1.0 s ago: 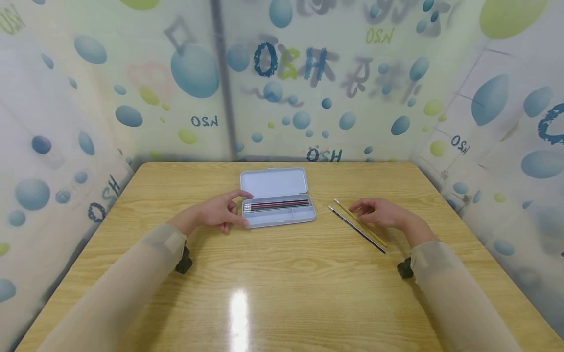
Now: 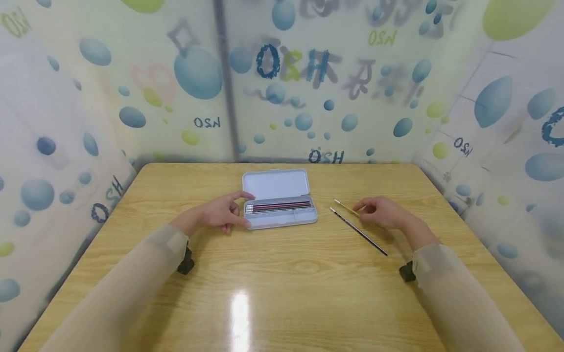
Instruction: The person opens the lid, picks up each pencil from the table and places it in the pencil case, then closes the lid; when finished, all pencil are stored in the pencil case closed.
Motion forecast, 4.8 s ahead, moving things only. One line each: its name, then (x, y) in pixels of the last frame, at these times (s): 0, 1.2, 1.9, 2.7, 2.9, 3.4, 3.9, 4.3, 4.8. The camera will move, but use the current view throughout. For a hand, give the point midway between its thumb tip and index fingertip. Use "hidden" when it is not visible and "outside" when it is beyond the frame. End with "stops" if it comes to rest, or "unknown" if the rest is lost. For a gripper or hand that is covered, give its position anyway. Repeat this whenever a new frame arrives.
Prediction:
yellow pencil: (361, 218) (305, 200) (281, 204) stops
right hand: (352, 214) (296, 199) (271, 203) (279, 203) (295, 204) (329, 213) (343, 220) stops

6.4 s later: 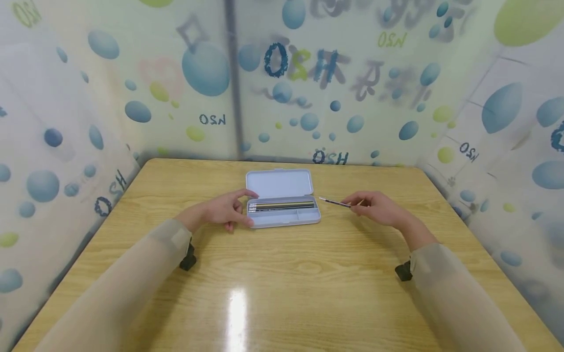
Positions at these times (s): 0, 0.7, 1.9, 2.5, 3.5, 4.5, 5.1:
dark blue pencil: (351, 206) (317, 198) (285, 202) stops
left hand: (251, 210) (251, 210) (251, 210) (251, 210) (251, 210) (252, 210) (240, 182)
right hand: (343, 205) (312, 198) (283, 200) (279, 200) (312, 196) (310, 198) (312, 185)

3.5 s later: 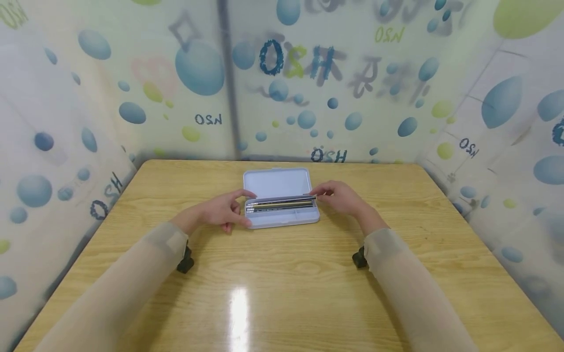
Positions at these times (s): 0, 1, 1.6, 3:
left hand: (249, 210) (249, 211) (237, 183) (243, 173)
right hand: (310, 195) (308, 197) (310, 184) (308, 172)

